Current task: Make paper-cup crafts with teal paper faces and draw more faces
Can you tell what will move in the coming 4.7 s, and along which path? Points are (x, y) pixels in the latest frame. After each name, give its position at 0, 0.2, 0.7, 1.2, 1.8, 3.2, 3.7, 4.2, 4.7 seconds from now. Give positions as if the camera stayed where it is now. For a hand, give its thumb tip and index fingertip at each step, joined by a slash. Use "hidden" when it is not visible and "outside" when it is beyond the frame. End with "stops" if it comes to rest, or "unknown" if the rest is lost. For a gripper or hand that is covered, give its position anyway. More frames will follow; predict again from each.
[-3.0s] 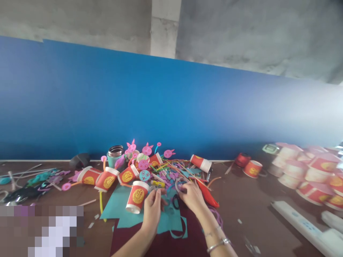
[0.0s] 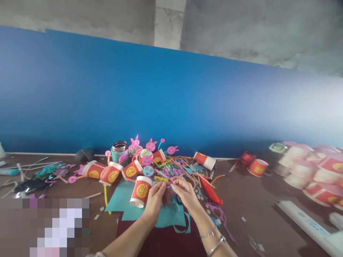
left hand: (166, 182)/(170, 184) (166, 182)/(169, 182) (171, 187)/(174, 186) (172, 189)/(176, 187) (173, 196)/(171, 181) (171, 186)/(169, 192) (169, 187)/(167, 195) stops
right hand: (173, 185)/(173, 190) (173, 192)/(173, 196) (173, 198)/(171, 202) (175, 200)/(173, 204) (174, 193)/(172, 193) (172, 187)/(172, 190) (173, 186)/(172, 190) stops

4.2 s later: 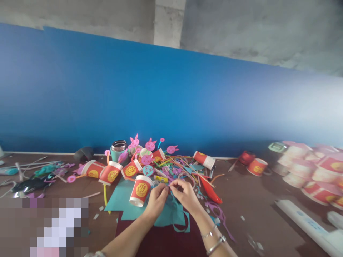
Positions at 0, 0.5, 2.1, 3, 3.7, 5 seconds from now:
red paper cup with teal paper face: (140, 191) (140, 191) (142, 187) (152, 198) stops
small purple paper cutout: (169, 185) (169, 185) (170, 182) (169, 167) stops
left hand: (168, 187)/(167, 195) (169, 187)/(167, 195) (142, 192)/(129, 177) (150, 205)/(139, 185) (150, 206)/(139, 185) (152, 208)/(140, 186)
right hand: (171, 187)/(169, 189) (172, 187)/(169, 189) (172, 183)/(169, 182) (172, 168)/(168, 168) (172, 169)/(168, 168) (168, 170)/(169, 162)

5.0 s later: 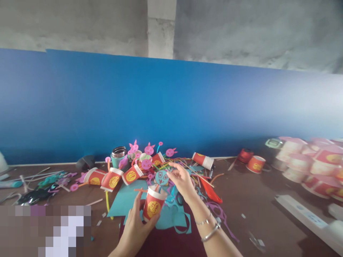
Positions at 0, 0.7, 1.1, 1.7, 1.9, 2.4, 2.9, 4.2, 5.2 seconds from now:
red paper cup with teal paper face: (154, 203) (141, 195) stops
thin white tape roll: (187, 182) (187, 182) (187, 182) (187, 182) (184, 181) (183, 182) (174, 177) (170, 180) (182, 183)
left hand: (154, 211)/(141, 190) (142, 198)/(121, 186) (150, 207)/(152, 186) (158, 208)/(163, 209) (161, 207)/(162, 215) (162, 209)/(162, 215) (162, 194)/(164, 197) (165, 180)/(165, 183) (157, 172)/(162, 175)
right hand: (167, 173)/(168, 165) (165, 207)/(162, 205) (165, 209)/(162, 205) (171, 190)/(168, 193) (184, 184)/(181, 189) (187, 190)/(183, 193) (178, 179)/(177, 183) (172, 183)/(167, 183) (179, 185)/(177, 187)

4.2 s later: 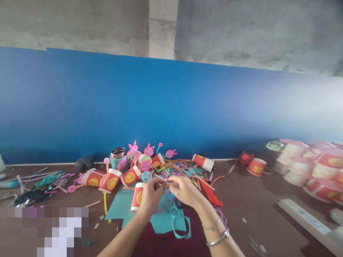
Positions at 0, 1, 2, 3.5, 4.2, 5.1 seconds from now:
thin white tape roll: (169, 183) (182, 185) hidden hidden (187, 188) (187, 188)
left hand: (165, 182)/(164, 185) (156, 174)/(162, 177) (158, 175)/(160, 170) (163, 178)/(162, 184) (159, 176)/(161, 180) (160, 177)/(162, 181)
right hand: (172, 185)/(166, 185) (179, 187)/(177, 190) (163, 180)/(163, 182) (165, 179)/(164, 183) (166, 178)/(163, 180) (164, 178)/(159, 180)

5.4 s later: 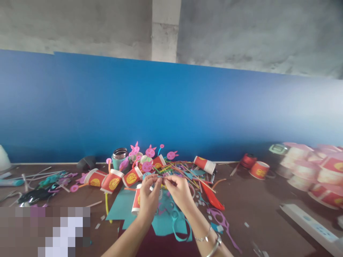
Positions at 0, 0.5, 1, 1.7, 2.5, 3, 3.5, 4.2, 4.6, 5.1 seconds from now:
red paper cup with teal paper face: (138, 198) (138, 198) (138, 198) (138, 198) (138, 198) (138, 198) (138, 198) (143, 199) (154, 206) (156, 209)
small purple paper cutout: (163, 178) (163, 178) (163, 177) (163, 179) (161, 177) (162, 181) (164, 183) (172, 176) (180, 172) (175, 177)
left hand: (162, 178)/(163, 182) (162, 178)/(163, 182) (162, 178)/(163, 181) (160, 180)/(162, 183) (161, 177)/(161, 182) (162, 182)/(162, 187) (162, 186)/(164, 190) (144, 203)/(138, 193) (154, 217)/(153, 197) (153, 219)/(154, 199)
right hand: (164, 179)/(160, 180) (165, 180)/(160, 180) (166, 179)/(161, 180) (166, 180)/(164, 186) (176, 184)/(171, 182) (173, 184)/(170, 177) (168, 187)/(165, 190) (173, 178)/(172, 178) (182, 169)/(182, 169) (177, 175)/(177, 176)

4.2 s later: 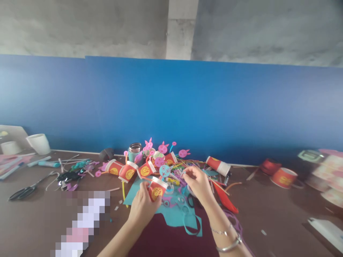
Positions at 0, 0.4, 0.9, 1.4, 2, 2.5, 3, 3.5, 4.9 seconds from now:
red paper cup with teal paper face: (157, 190) (168, 197) (168, 200) (168, 201) (168, 201) (169, 201) (158, 186) (158, 183) (157, 184)
thin white tape roll: (199, 189) (199, 189) (199, 189) (199, 189) (199, 189) (199, 189) (199, 189) (199, 189) (187, 180)
small purple paper cutout: (184, 173) (192, 169) (187, 174) (187, 175) (185, 175) (185, 173) hidden hidden hidden
left hand: (156, 194)/(151, 185) (165, 208)/(165, 190) (165, 210)/(166, 192) (164, 211)/(165, 192) (165, 211)/(165, 192) (167, 210)/(165, 192) (160, 187)/(153, 183) (156, 186)/(150, 189) (184, 194)/(186, 181)
right hand: (185, 174)/(184, 174) (194, 167)/(195, 167) (189, 172)/(189, 173) (189, 174)/(188, 175) (187, 176)/(187, 174) (188, 176)/(186, 171) (189, 170)/(187, 169) (170, 204)/(168, 199) (189, 189)/(187, 189)

